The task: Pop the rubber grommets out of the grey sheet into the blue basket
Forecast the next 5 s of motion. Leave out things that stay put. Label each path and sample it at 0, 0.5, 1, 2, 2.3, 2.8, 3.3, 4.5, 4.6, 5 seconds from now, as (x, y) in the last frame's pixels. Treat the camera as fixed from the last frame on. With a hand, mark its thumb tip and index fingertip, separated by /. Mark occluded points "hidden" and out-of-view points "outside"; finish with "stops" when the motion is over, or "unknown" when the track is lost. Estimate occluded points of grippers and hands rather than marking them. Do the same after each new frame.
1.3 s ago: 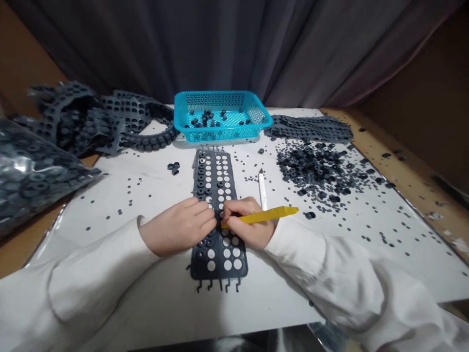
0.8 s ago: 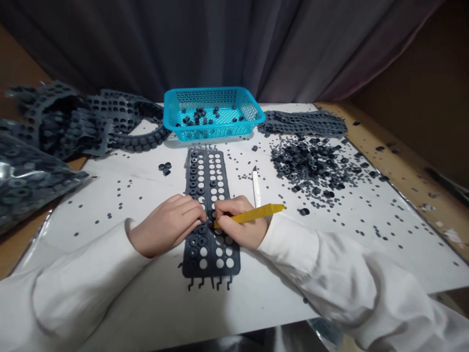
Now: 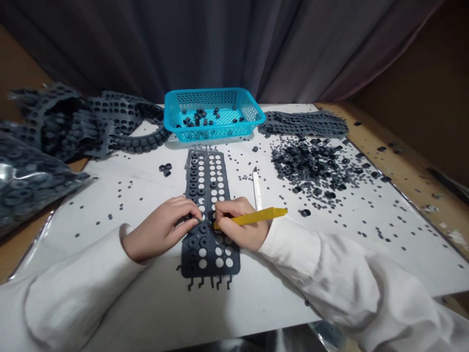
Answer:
grey perforated rubber sheet: (210, 207) (207, 209) (205, 208) (208, 211) (208, 211) (208, 214) (208, 214) (206, 197) (205, 174) (214, 214)
yellow craft knife: (251, 217) (259, 241) (261, 231) (252, 231) (248, 230) (248, 229) (250, 225) (267, 302) (310, 239) (306, 119)
left hand: (198, 218)/(200, 223) (200, 218)/(206, 221) (197, 221)/(204, 223) (204, 240)/(199, 241) (194, 227)/(196, 232) (188, 218)/(186, 220) (184, 210)/(183, 222) (195, 154)/(196, 152) (188, 147)/(186, 148) (178, 307)/(158, 309)
right hand: (221, 220)/(228, 228) (223, 233)/(220, 242) (223, 229)/(223, 239) (219, 231)/(227, 240) (219, 232)/(229, 240) (218, 231)/(228, 240) (219, 228)/(220, 238) (228, 267)/(237, 279) (270, 221)/(281, 235) (272, 123)/(288, 106)

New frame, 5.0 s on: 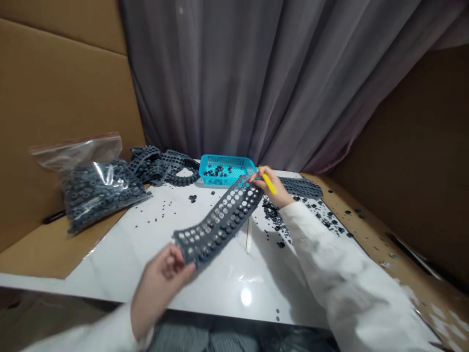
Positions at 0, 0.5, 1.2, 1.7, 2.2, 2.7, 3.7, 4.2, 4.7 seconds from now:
grey perforated rubber sheet: (221, 221) (224, 239) (224, 233) (224, 229) (225, 227) (226, 226) (228, 226) stops
yellow craft knife: (268, 183) (243, 198) (243, 201) (257, 214) (275, 250) (273, 264) (274, 265) (274, 265) (277, 262)
left hand: (197, 262)/(185, 263) (207, 202)/(208, 196) (188, 191)/(189, 185) (222, 221)/(222, 216) (231, 268)/(232, 263) (234, 267)/(233, 264) (238, 268)/(237, 270) (235, 266)/(233, 271) (229, 243)/(225, 247)
right hand: (254, 182)/(262, 176) (236, 195)/(240, 191) (235, 198)/(241, 192) (245, 204)/(242, 211) (257, 241)/(251, 246) (255, 262)/(254, 273) (255, 261)/(259, 275) (255, 261)/(260, 274) (257, 259)/(253, 266)

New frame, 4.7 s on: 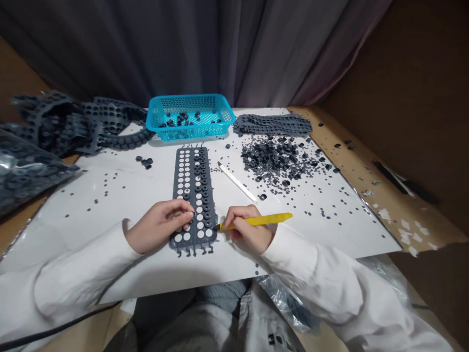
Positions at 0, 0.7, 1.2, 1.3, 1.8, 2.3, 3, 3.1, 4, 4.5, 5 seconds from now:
yellow craft knife: (255, 221) (251, 222) (252, 222) (252, 222) (256, 219) (249, 220) (249, 221) (248, 221) (246, 205) (246, 209) (246, 200)
left hand: (194, 212)/(192, 217) (189, 220)/(197, 215) (207, 225)/(206, 228) (206, 225)/(207, 227) (197, 200)/(195, 206) (196, 211)/(205, 211) (205, 210)/(206, 215) (199, 195)/(198, 198) (204, 210)/(213, 206) (204, 204)/(206, 209) (196, 184)/(199, 184)
right hand: (231, 223)/(226, 231) (227, 220)/(229, 234) (226, 220)/(227, 233) (227, 220)/(228, 233) (230, 218)/(225, 223) (225, 216)/(225, 226) (225, 216)/(224, 227) (225, 217)/(222, 226) (222, 206)/(223, 214) (223, 208)/(222, 216) (224, 199)/(220, 203)

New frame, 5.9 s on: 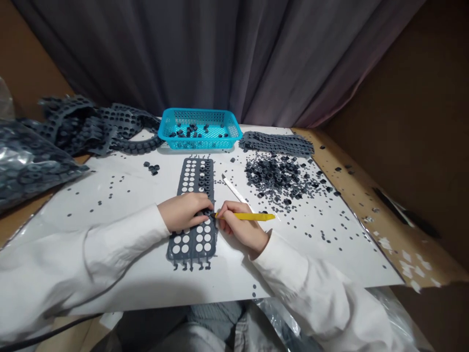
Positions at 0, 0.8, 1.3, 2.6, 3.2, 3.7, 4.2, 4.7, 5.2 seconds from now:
yellow craft knife: (245, 216) (245, 217) (244, 218) (252, 226) (250, 214) (244, 206) (245, 201) (243, 203) (244, 204)
left hand: (208, 216)/(213, 212) (206, 210)/(205, 217) (204, 205)/(205, 209) (196, 161)/(191, 175) (198, 113)/(196, 111) (188, 256)/(192, 258) (188, 238)/(196, 236) (207, 210)/(210, 208) (208, 206)/(206, 213)
right hand: (223, 214)/(221, 221) (224, 215)/(221, 222) (223, 215)/(220, 222) (227, 217)/(222, 223) (229, 205)/(224, 203) (223, 200)/(223, 195) (226, 205)/(223, 206) (224, 205)/(225, 212) (224, 206)/(222, 212)

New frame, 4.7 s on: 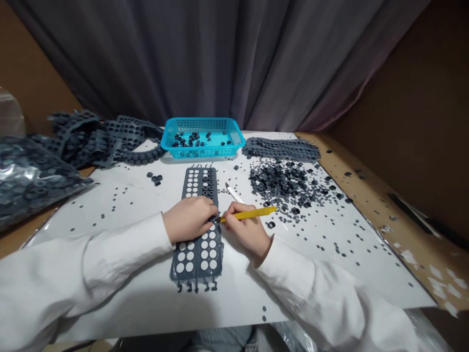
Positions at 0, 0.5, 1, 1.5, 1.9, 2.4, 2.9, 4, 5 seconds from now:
yellow craft knife: (248, 214) (249, 216) (249, 216) (248, 211) (246, 208) (246, 208) (246, 208) (246, 208) (233, 288)
left hand: (211, 222)/(213, 220) (212, 218)/(210, 225) (206, 207)/(207, 211) (200, 196)/(203, 195) (211, 190)/(203, 197) (212, 215)/(211, 214) (211, 210)/(209, 213) (210, 200)/(206, 203) (198, 185)/(203, 195)
right hand: (228, 216)/(229, 224) (228, 218)/(227, 225) (228, 217)/(227, 224) (229, 214)/(225, 215) (227, 210)/(227, 216) (226, 210)/(227, 215) (226, 210)/(227, 216) (226, 210)/(227, 215) (204, 283)/(208, 283)

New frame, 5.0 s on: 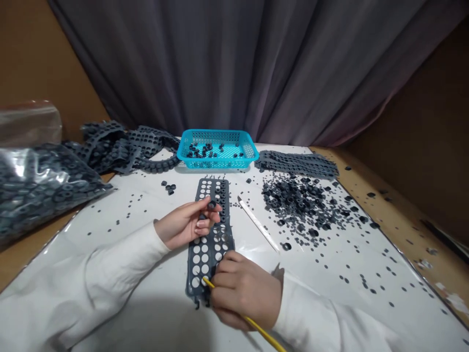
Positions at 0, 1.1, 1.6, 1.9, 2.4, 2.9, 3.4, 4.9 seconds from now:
yellow craft knife: (245, 318) (263, 224) (261, 221) (263, 221) (265, 220) (259, 219) stops
left hand: (213, 198)/(218, 209) (218, 215)/(223, 214) (220, 222)/(226, 221) (220, 222)/(226, 220) (222, 222)/(227, 221) (221, 220)/(223, 224) (223, 215)/(222, 221) (223, 210)/(221, 214)
right hand: (214, 307)/(219, 307) (240, 220)/(240, 222) (239, 221)/(240, 224) (239, 220)/(239, 222) (239, 218)/(240, 220) (237, 219)/(241, 225) stops

